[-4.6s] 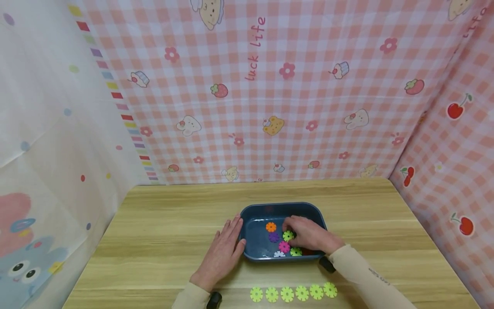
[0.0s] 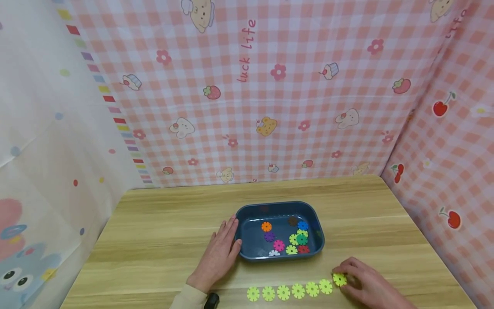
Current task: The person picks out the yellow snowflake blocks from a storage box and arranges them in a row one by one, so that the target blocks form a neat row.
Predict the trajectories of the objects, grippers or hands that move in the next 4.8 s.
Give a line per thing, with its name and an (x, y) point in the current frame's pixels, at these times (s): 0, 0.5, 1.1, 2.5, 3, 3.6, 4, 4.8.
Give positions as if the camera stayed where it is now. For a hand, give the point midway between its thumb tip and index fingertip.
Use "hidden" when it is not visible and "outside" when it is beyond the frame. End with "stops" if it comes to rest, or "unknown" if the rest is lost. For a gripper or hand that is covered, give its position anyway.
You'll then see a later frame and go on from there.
yellow snowflake block: (291, 250) (291, 250) (291, 250) (291, 250) (291, 250) (292, 250) (291, 249) (287, 240)
right hand: (330, 275) (330, 278) (326, 240) (312, 226) stops

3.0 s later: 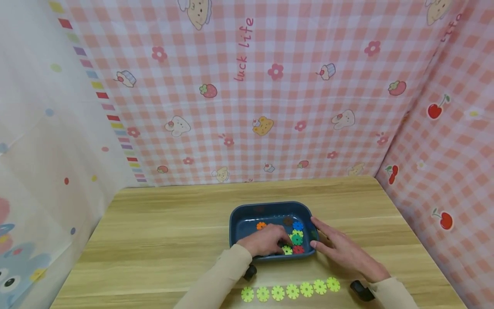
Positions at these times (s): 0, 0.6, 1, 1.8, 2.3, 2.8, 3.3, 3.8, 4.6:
yellow snowflake block: (287, 250) (287, 250) (286, 249) (282, 240) (283, 242) (281, 238) (277, 233) (268, 233) (246, 242)
left hand: (286, 245) (285, 247) (285, 246) (282, 239) (281, 241) (280, 235) (277, 230) (268, 230) (247, 240)

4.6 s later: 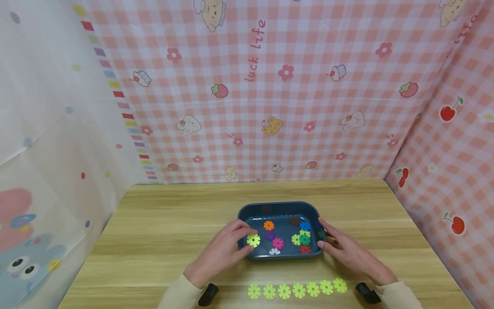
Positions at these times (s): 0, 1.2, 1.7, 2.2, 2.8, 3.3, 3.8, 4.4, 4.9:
yellow snowflake block: (253, 239) (235, 264) (235, 273) (236, 281) (236, 287) stops
left hand: (254, 237) (237, 260) (238, 269) (239, 277) (240, 282) (239, 284) (239, 285) (241, 283) (251, 273)

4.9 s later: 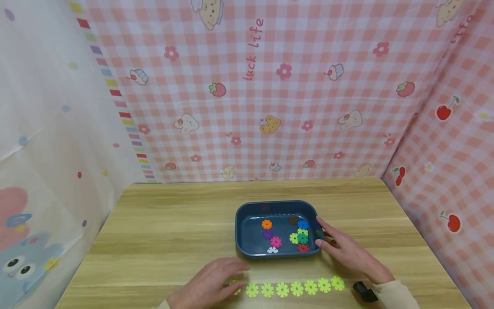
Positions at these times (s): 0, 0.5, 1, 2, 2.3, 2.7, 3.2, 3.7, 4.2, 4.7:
left hand: (249, 271) (267, 259) (284, 240) (294, 227) (294, 228) (294, 230) stops

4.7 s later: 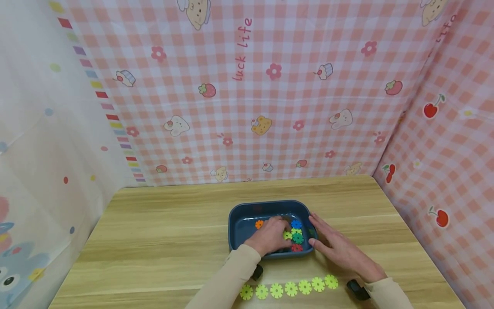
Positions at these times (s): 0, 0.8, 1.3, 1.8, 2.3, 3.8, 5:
yellow snowflake block: (288, 235) (280, 228) (267, 234) (253, 238) (236, 246) (214, 279) (211, 286)
left hand: (287, 233) (279, 226) (268, 232) (255, 237) (239, 244) (217, 274) (215, 280)

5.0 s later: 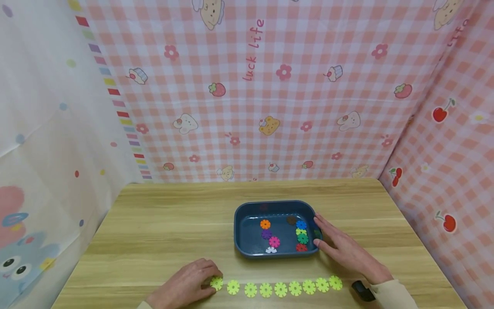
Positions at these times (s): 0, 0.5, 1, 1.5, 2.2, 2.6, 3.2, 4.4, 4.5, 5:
yellow snowflake block: (301, 232) (301, 232) (301, 232) (301, 232) (301, 232) (301, 232) (301, 232) (280, 236) stops
left hand: (220, 278) (223, 278) (237, 265) (263, 252) (299, 236) (305, 233) (307, 231) (278, 230) stops

